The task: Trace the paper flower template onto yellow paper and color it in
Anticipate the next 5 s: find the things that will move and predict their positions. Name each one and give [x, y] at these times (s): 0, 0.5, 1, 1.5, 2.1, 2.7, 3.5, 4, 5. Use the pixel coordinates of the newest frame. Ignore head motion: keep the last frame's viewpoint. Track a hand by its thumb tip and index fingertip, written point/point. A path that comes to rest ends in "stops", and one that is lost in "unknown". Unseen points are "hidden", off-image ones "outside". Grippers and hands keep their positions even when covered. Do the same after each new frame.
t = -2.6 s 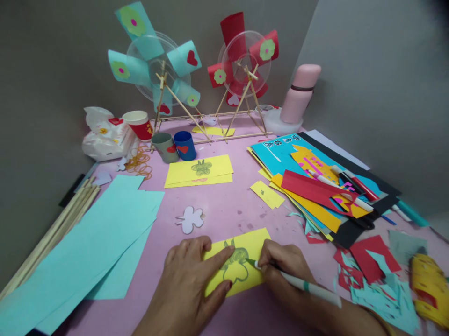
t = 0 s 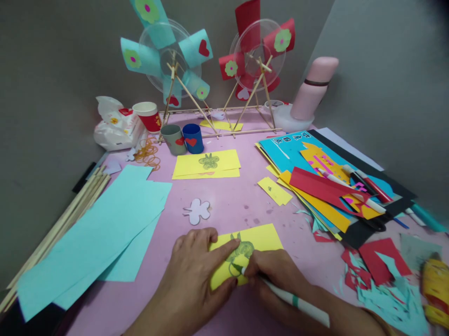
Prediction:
white marker with green tip and band: [281, 293] [280, 294] [281, 295] [284, 295] [287, 291] [290, 286] [286, 284] [284, 286] [286, 288]
right hand: [267, 283]/[252, 297] [264, 285]/[251, 299] [267, 292]/[254, 303] [262, 291]/[259, 300] [266, 286]/[262, 294] [267, 278]/[268, 288] [260, 270]/[258, 277] [256, 277]/[255, 285] [264, 285]/[264, 293]

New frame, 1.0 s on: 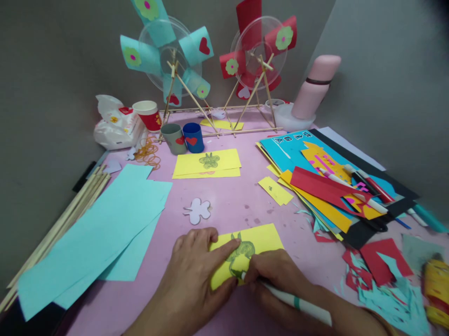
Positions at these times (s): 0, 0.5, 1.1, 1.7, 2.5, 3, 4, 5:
white marker with green tip and band: [282, 296] [285, 296] [287, 291] [291, 286] [287, 285] [284, 286] [286, 288] [293, 288]
right hand: [268, 292]/[255, 303] [263, 291]/[260, 300] [267, 286]/[263, 294] [267, 278]/[268, 289] [261, 270]/[258, 277] [257, 277]/[256, 285] [264, 285]/[264, 293] [269, 280]/[268, 291]

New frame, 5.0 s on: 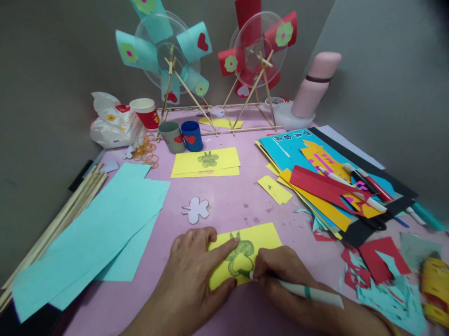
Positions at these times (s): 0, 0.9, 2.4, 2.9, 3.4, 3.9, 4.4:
white marker with green tip and band: [292, 287] [285, 285] [285, 286] [291, 278] [282, 286] [286, 262] [288, 286]
right hand: [268, 280]/[267, 291] [258, 273]/[259, 282] [259, 278]/[261, 290] [265, 271]/[266, 281] [256, 279]/[258, 289] [252, 252]/[256, 244] [261, 273]/[261, 282]

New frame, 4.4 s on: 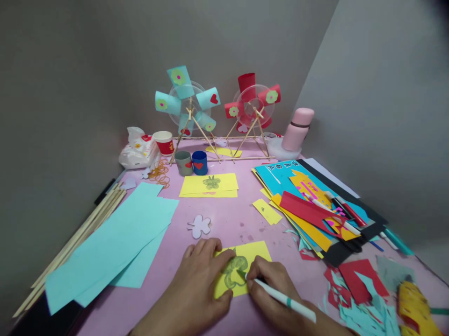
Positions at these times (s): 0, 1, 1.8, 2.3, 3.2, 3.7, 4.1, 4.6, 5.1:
right hand: [254, 282]/[254, 290] [256, 281]/[251, 285] [254, 281]/[254, 289] [251, 281]/[249, 289] [252, 292]/[253, 300] [252, 282]/[252, 288] [251, 287]/[252, 295] [254, 287]/[256, 294] [252, 282]/[252, 289]

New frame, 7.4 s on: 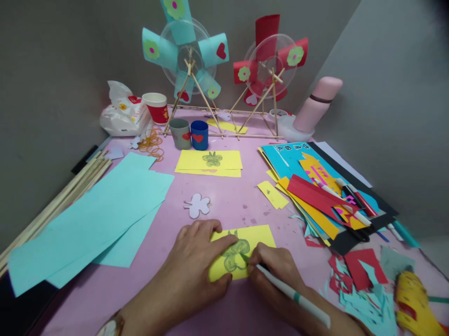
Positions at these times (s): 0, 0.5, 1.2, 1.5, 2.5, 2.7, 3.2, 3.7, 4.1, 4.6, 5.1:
white marker with green tip and band: [284, 288] [291, 289] [291, 291] [295, 283] [282, 288] [281, 288] [286, 286] [290, 286] [294, 289] [292, 291] [294, 287]
right hand: [256, 265]/[254, 278] [261, 269]/[264, 282] [262, 276]/[263, 287] [263, 267]/[265, 278] [254, 269]/[252, 281] [253, 265]/[252, 279] [256, 266]/[257, 277] [260, 270]/[262, 279] [264, 273]/[266, 283] [263, 277]/[265, 286] [260, 272]/[262, 281]

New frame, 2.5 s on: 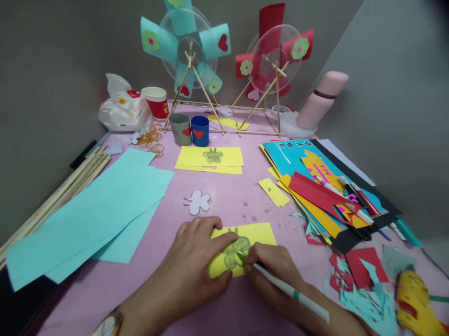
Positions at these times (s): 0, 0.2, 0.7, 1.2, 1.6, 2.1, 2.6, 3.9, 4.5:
white marker with green tip and band: [282, 286] [282, 286] [287, 284] [290, 284] [294, 287] [293, 288] [295, 285] [288, 285] [293, 288]
right hand: [254, 266]/[252, 278] [253, 263]/[252, 276] [256, 264]/[257, 274] [260, 267]/[262, 276] [264, 270]/[266, 281] [263, 275]/[265, 283] [260, 269]/[262, 279] [256, 264]/[259, 275] [262, 271]/[264, 281]

